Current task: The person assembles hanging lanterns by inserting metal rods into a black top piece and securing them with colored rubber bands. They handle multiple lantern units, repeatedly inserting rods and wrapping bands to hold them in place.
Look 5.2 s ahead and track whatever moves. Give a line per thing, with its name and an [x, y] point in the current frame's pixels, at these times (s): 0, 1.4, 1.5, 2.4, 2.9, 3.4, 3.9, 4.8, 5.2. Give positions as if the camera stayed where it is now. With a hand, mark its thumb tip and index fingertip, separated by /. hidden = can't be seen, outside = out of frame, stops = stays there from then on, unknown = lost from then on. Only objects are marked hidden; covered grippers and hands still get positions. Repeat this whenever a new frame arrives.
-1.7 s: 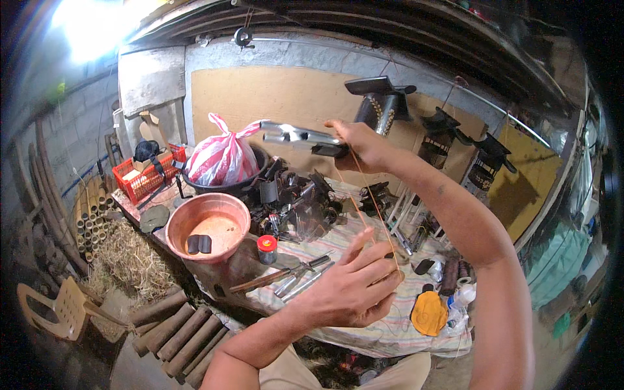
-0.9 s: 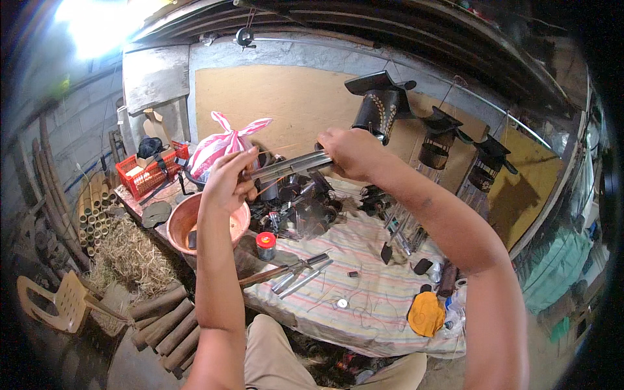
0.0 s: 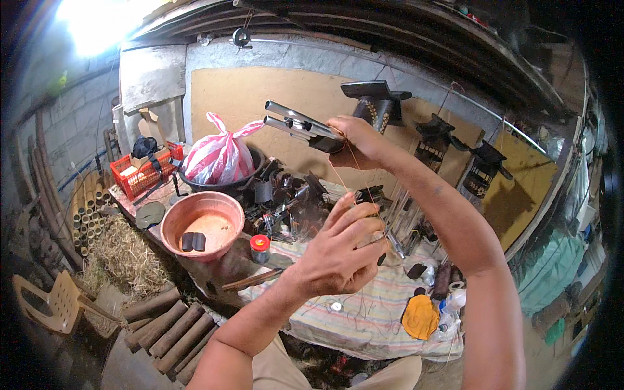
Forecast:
black wind chime lantern with gold leaf pattern and metal rods: [371, 114] [376, 124] [370, 124] [370, 130] [363, 130] [364, 129] [364, 131] [373, 133] [373, 133]
orange rubber band: [349, 175] [298, 159] [293, 155] [321, 172] [336, 185] [346, 194] [345, 191] [362, 177] [362, 177]
left hand: [357, 241]/[370, 233] [270, 150]/[268, 162] [265, 154]/[262, 168] [321, 199]/[314, 184] [343, 211]/[331, 204] [355, 214]/[353, 214] [353, 206]/[348, 207] [331, 246]/[322, 232] [322, 299]/[320, 289]
right hand: [327, 139]/[319, 132] [336, 164]/[328, 146] [331, 167]/[325, 149] [332, 169]/[324, 147] [375, 172]/[382, 144] [364, 173]/[363, 155] [372, 173]/[364, 153] [397, 323]/[395, 314] [456, 350]/[456, 346]

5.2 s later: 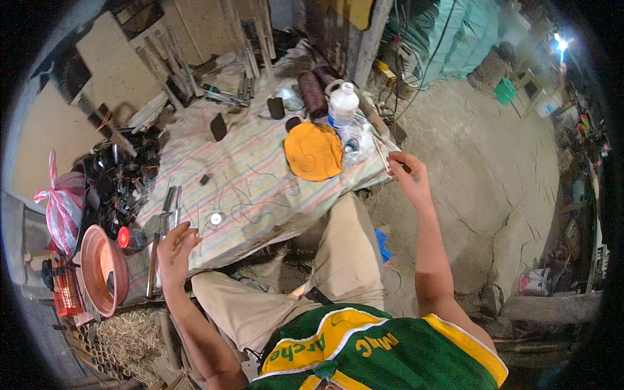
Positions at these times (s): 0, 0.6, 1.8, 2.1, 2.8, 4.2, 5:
black slatted wind chime lantern with metal rods: [139, 17] [139, 17] [139, 17] [139, 17] [147, 9] outside outside
red rubber band: hidden hidden [249, 201] [239, 177] hidden hidden hidden
left hand: [191, 235]/[187, 224] [208, 258]/[202, 246] [242, 210]/[238, 189] [216, 200]/[223, 189] [236, 133]/[229, 135] [225, 124]/[229, 120] [159, 111]/[157, 122]
right hand: [391, 163]/[389, 157] [315, 161]/[323, 159] [252, 197]/[254, 189] [246, 168]/[249, 163] [167, 57]/[143, 64] [128, 56]/[127, 65] [130, 55]/[119, 60]

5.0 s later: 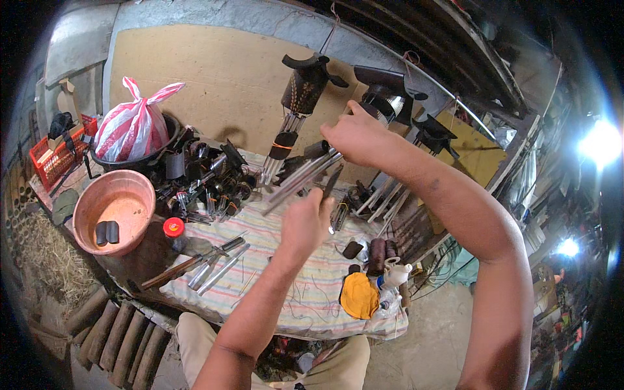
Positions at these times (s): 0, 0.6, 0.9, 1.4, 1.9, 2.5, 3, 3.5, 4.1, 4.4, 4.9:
red rubber band: hidden hidden hidden hidden [210, 194] [318, 134] [340, 129] [335, 147] [336, 136] [334, 146] [322, 145]
left hand: [330, 201]/[319, 204] [309, 172]/[292, 158] [312, 185]/[297, 172] [310, 185]/[295, 165] [193, 182]/[201, 177] [323, 146]/[324, 136] [308, 135]/[319, 138] [234, 129]/[229, 147] [310, 149]/[318, 152] [298, 104]/[313, 112] [248, 132]/[243, 144]
right hand: [347, 147]/[336, 138] [343, 144]/[330, 144] [343, 160]/[321, 145] [331, 175]/[320, 160] [333, 166]/[329, 150] [321, 149]/[316, 131] [331, 157]/[321, 132] [337, 158]/[330, 137] [334, 154]/[327, 136] [334, 160]/[321, 146] [330, 154]/[321, 133]

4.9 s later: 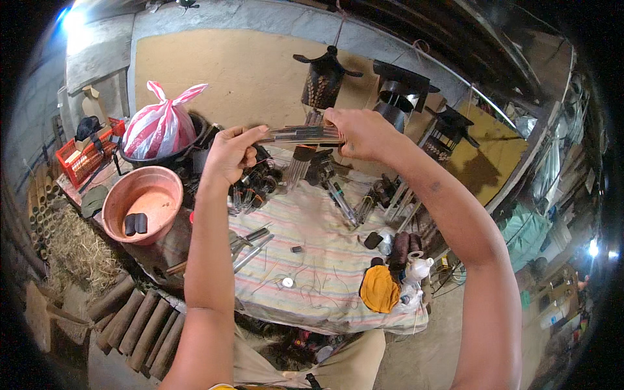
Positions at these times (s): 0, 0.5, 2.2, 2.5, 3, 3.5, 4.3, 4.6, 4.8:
black slatted wind chime lantern with metal rods: [395, 104] [387, 104] [382, 117] stops
red rubber band: [338, 136] [337, 143] [358, 171] stops
blue rubber band: hidden hidden hidden hidden [405, 297] [376, 312] [302, 339] [327, 346] hidden
left hand: [265, 127]/[262, 137] [326, 193]/[325, 185] [268, 332]/[264, 329] [258, 333]/[255, 330] [265, 329]/[263, 325] [314, 335]/[312, 316] [263, 309]/[264, 303] [329, 338]/[336, 337] [351, 334]/[359, 335]
right hand: [346, 146]/[336, 125] [342, 153]/[330, 133] [405, 326]/[405, 324] [406, 299]/[410, 299] [408, 295]/[408, 295] [356, 320]/[356, 318] [330, 342]/[331, 349] [335, 335]/[333, 338] [352, 337]/[347, 334]

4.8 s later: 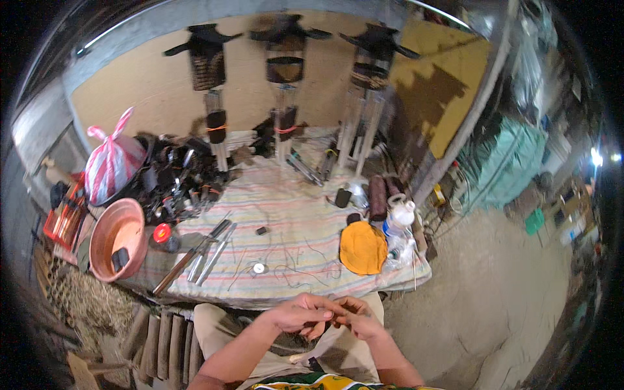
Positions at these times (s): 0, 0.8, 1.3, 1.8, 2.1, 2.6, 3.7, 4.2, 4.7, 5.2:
black wind chime lantern with flower pattern and metal rods: [371, 70] [371, 70] [362, 72] [371, 67] [371, 68] [368, 63] [369, 67] [366, 55] [353, 61] [354, 41]
left hand: [328, 312]/[341, 311] [352, 232]/[343, 227] [336, 253]/[325, 253] [297, 212]/[297, 214] [404, 241]/[399, 230] [359, 165]/[355, 162] [361, 151]/[350, 150] [346, 145]/[328, 137] [333, 144]/[312, 127] [211, 151]/[219, 141]
right hand: [338, 312]/[334, 309] [374, 134]/[396, 112] [344, 99]/[350, 96] [357, 105]/[358, 103] [353, 102]/[354, 102] [348, 93]/[352, 96] [356, 95]/[355, 95] [357, 135]/[335, 102] [351, 133]/[339, 117] [344, 110]/[336, 99]

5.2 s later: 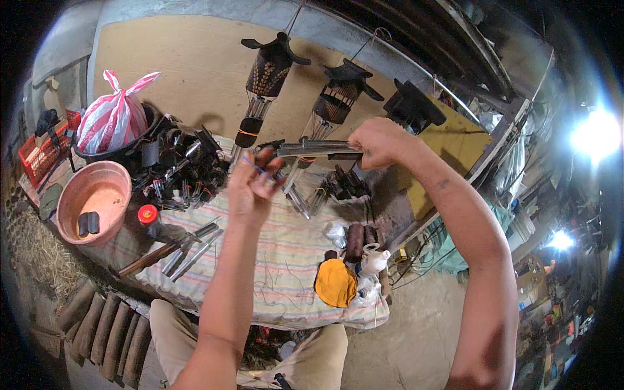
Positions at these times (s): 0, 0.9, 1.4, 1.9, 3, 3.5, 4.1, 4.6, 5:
black wind chime lantern with flower pattern and metal rods: [405, 115] [407, 108] [411, 107] [412, 115] [410, 112] [407, 126] [396, 127] [386, 131] [389, 135]
blue rubber band: [265, 175] [369, 148] [370, 139] [362, 140] [365, 138] [353, 151] [336, 161] [354, 173] [368, 182]
left hand: [247, 154]/[254, 148] [384, 202]/[381, 195] [352, 121]/[363, 138] [287, 124]/[291, 131] [351, 171]/[353, 167] [298, 133]/[296, 142] [344, 197]/[334, 189] [334, 285]/[335, 274] [282, 298]/[283, 288]
right hand: [368, 162]/[364, 151] [377, 154]/[371, 141] [384, 152]/[364, 136] [381, 156]/[375, 147] [378, 156]/[361, 140] [374, 163]/[369, 156] [354, 160]/[351, 150] [371, 184]/[358, 176] [326, 231]/[318, 218]

